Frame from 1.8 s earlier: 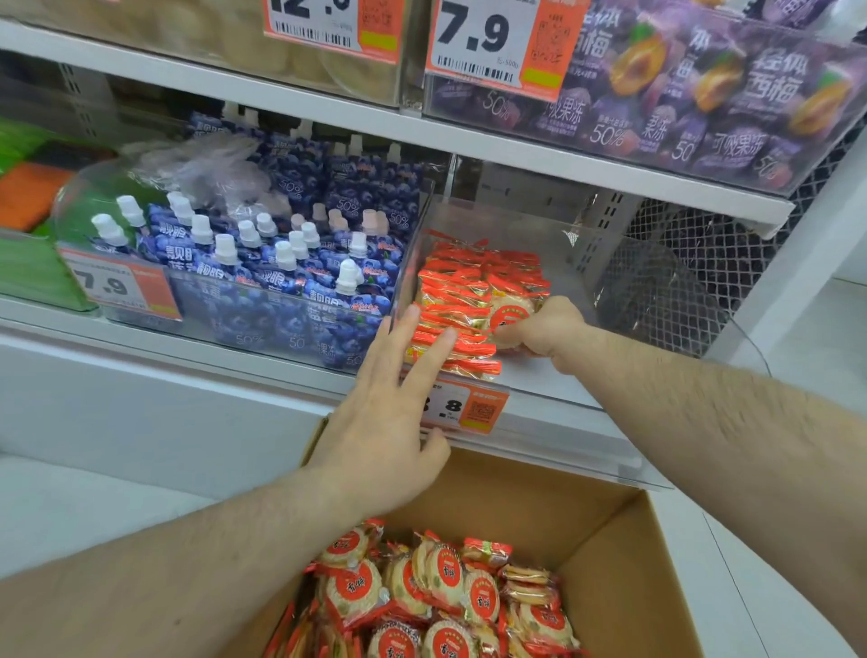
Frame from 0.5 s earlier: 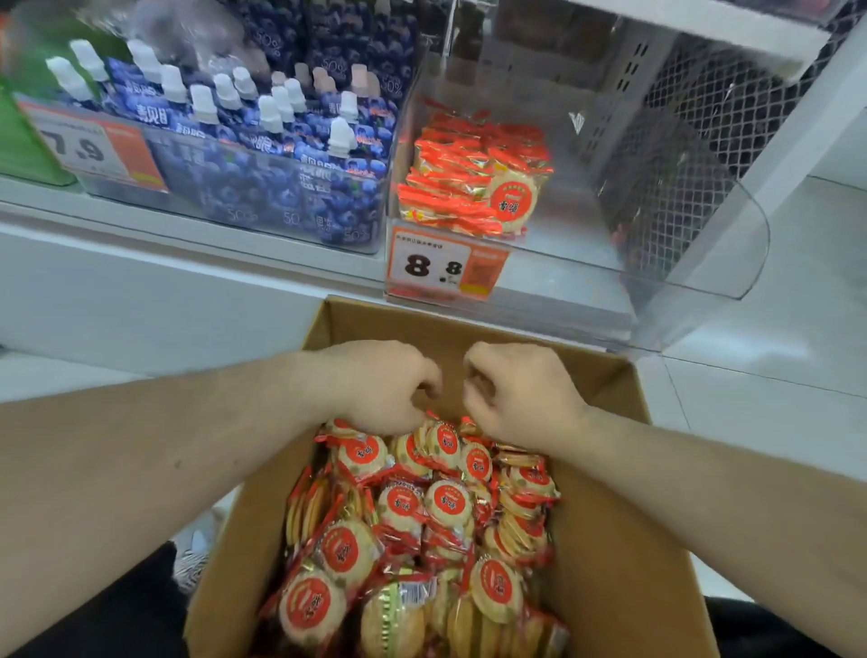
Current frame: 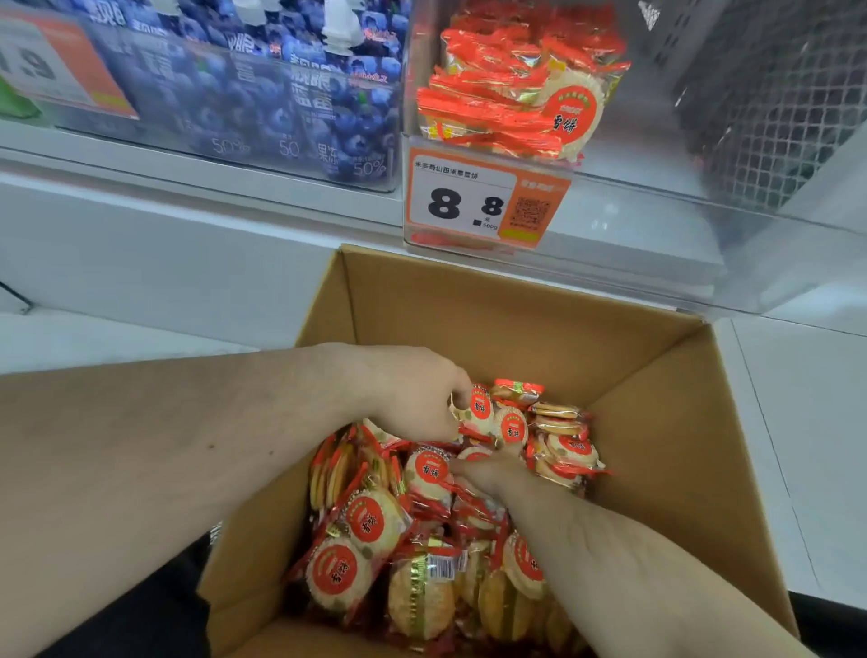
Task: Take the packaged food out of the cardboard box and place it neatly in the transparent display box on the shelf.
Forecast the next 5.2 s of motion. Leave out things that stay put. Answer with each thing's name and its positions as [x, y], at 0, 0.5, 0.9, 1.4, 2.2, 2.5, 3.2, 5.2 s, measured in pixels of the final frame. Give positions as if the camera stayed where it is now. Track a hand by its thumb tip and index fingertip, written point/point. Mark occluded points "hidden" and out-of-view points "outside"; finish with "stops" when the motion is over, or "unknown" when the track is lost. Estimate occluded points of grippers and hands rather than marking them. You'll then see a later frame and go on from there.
small stack of red rice cracker packets: [474, 464] [468, 444] [555, 365] [598, 264] [589, 282] [566, 309] outside [571, 121]
left hand: [453, 425]/[466, 400] [445, 419]/[459, 381] [524, 398]/[485, 358] [559, 276]/[564, 240] [518, 168]/[577, 244] [586, 274]/[587, 264] [465, 202]/[437, 69] [429, 397]/[445, 356]
right hand: [438, 463]/[509, 446] [434, 461]/[487, 404] [524, 379]/[516, 340] [652, 228]/[601, 255] [603, 284]/[581, 246] [557, 295]/[568, 251] [732, 33]/[743, 7] [488, 332]/[498, 336]

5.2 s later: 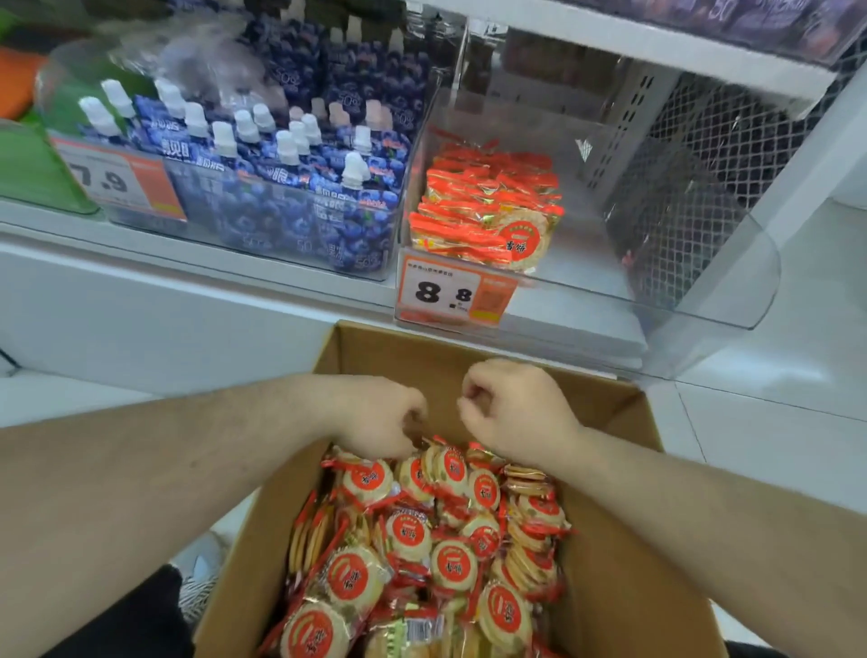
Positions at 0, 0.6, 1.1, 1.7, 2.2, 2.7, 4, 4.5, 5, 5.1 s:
small stack of red rice cracker packets: [447, 468] [430, 461] [437, 445] [485, 374] [506, 354] [512, 326] [546, 247] [522, 250] stops
right hand: [462, 395]/[470, 399] [396, 500]/[416, 458] [427, 481]/[423, 447] [480, 435]/[489, 312] [498, 362]/[523, 332] [560, 311]/[540, 312] [547, 274]/[556, 250] [513, 276]/[523, 261] [520, 274]/[546, 252] [524, 264]/[561, 243]

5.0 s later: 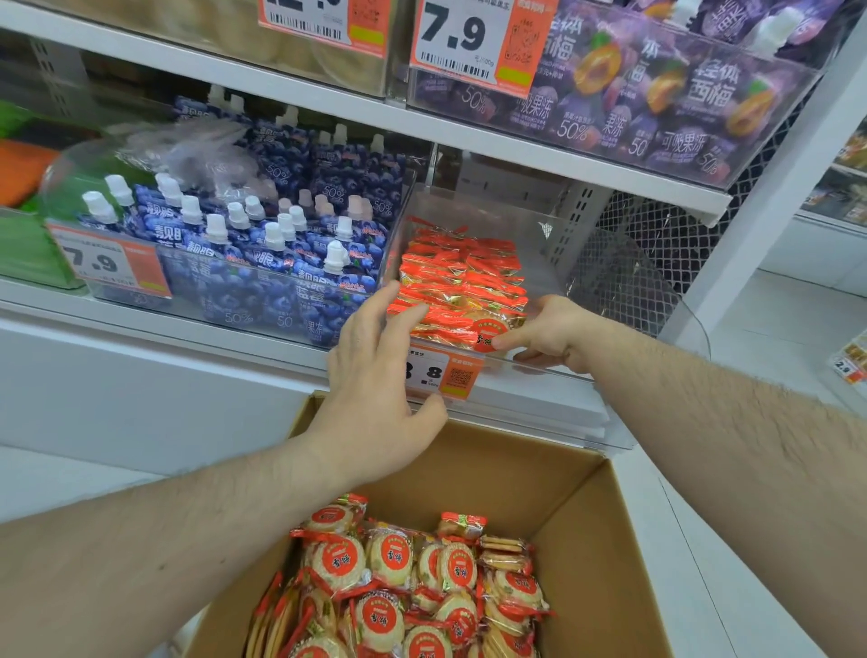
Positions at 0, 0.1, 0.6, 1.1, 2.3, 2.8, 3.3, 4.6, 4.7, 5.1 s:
red rice cracker packet: hidden hidden [503, 556] [495, 547] [465, 438] [501, 448] [556, 399] [530, 401] [591, 315] [516, 343]
red rice cracker packet: hidden hidden hidden hidden [451, 471] [458, 457] [464, 457] [505, 392] [566, 305] hidden
left hand: [440, 395]/[425, 302] [439, 399]/[430, 309] [430, 508]/[454, 493] [433, 553]/[444, 538] [472, 452]/[475, 447] [466, 492]/[489, 442] [449, 493]/[460, 447] [486, 418]/[457, 361] [446, 384]/[432, 336] [416, 398]/[408, 305]
right hand: [488, 348]/[511, 327] [491, 340]/[524, 320] [468, 469]/[473, 469] [494, 564]/[501, 527] [458, 532]/[463, 471] [490, 431]/[497, 401] [576, 380]/[529, 376] [529, 414]/[536, 355] [583, 332]/[606, 279] [519, 359]/[522, 330]

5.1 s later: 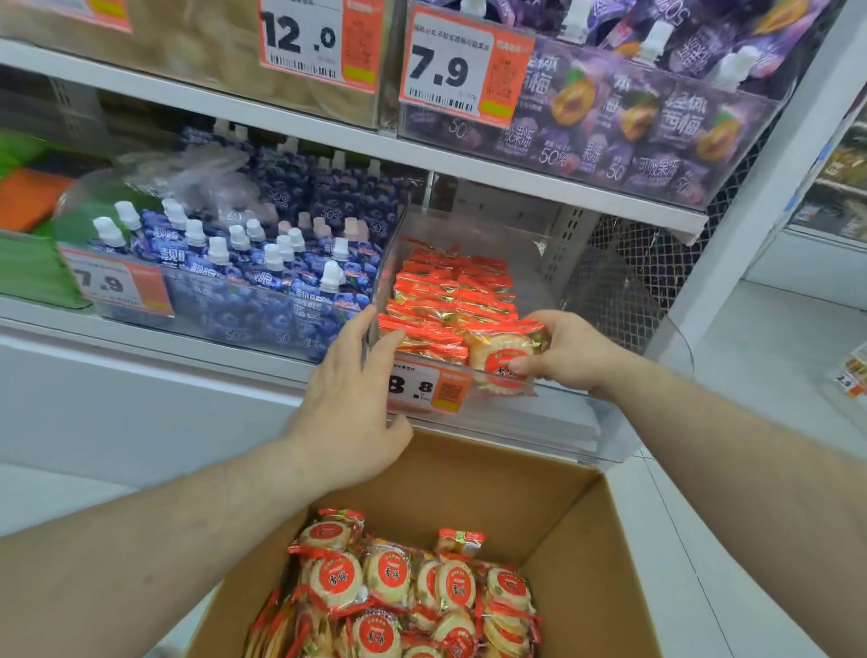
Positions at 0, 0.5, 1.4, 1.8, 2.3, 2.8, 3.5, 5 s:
red rice cracker packet: [505, 358] [487, 365] [481, 368] [484, 375] [484, 375] [484, 375] [484, 375] hidden
red rice cracker packet: outside outside outside outside outside outside outside [525, 410]
red rice cracker packet: hidden hidden hidden hidden hidden [330, 587] [337, 588] [430, 413]
left hand: [407, 411]/[399, 321] [412, 419]/[402, 327] [415, 424]/[409, 330] [409, 421]/[415, 334] [381, 542]/[380, 525] [362, 583]/[353, 571] [370, 587]/[367, 577] [440, 461]/[442, 413]
right hand: [509, 373]/[511, 345] [481, 375]/[518, 333] [477, 384]/[495, 336] [473, 363]/[521, 312] [429, 495]/[424, 499] outside/[342, 652] outside/[426, 611] [543, 414]/[511, 392]

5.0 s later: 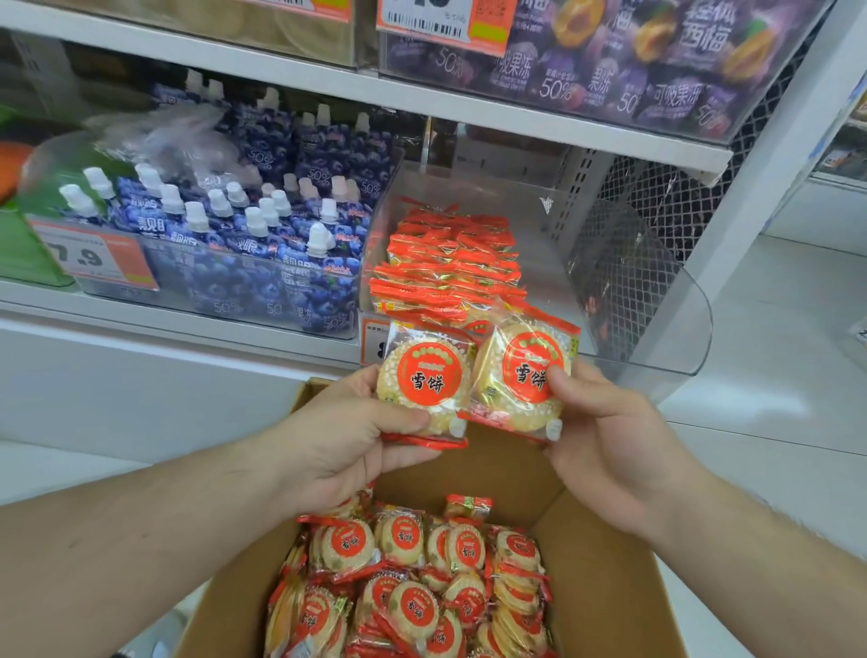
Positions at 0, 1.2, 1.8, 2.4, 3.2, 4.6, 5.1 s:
red rice cracker packet: [526, 372] [536, 316] [492, 348] [489, 361] [486, 362] [493, 361] [493, 361]
red rice cracker packet: [427, 380] [516, 314] hidden hidden hidden hidden hidden
left hand: [438, 429]/[441, 379] [449, 406]/[437, 314] [409, 398]/[398, 297] [418, 400]/[405, 298] [412, 399]/[415, 305] [374, 537]/[344, 533] unknown
right hand: [547, 376]/[513, 355] [549, 335]/[563, 289] [501, 332]/[499, 311] [501, 343]/[510, 337] [470, 327]/[468, 317] [375, 577]/[404, 487] unknown

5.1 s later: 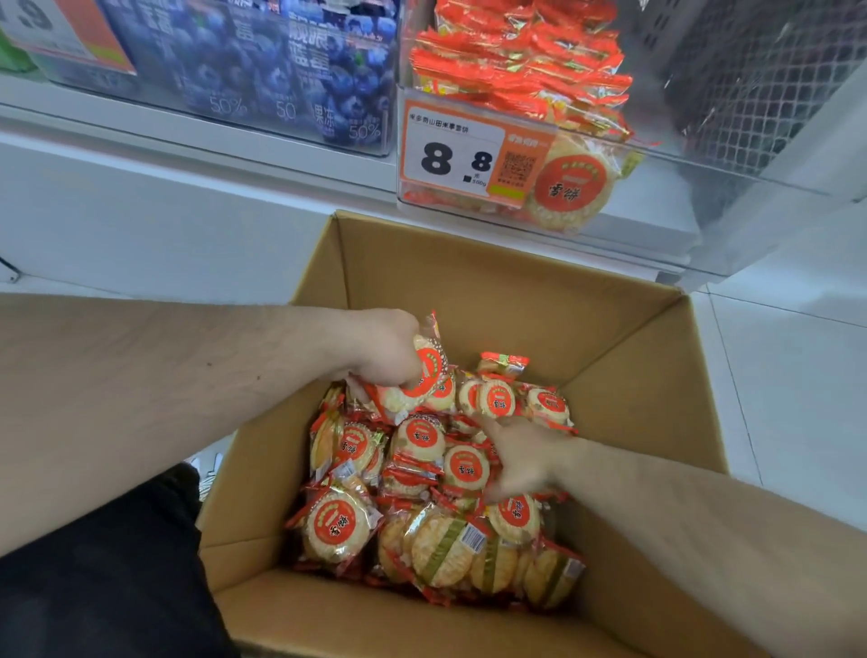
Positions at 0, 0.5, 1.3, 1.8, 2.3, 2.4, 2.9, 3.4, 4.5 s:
red rice cracker packet: [422, 375] [430, 366] [495, 264] [483, 250] [475, 208] [479, 230] hidden hidden hidden
red rice cracker packet: hidden [502, 433] [546, 302] [518, 304] [541, 219] [554, 230] [519, 259] [595, 178] [638, 52]

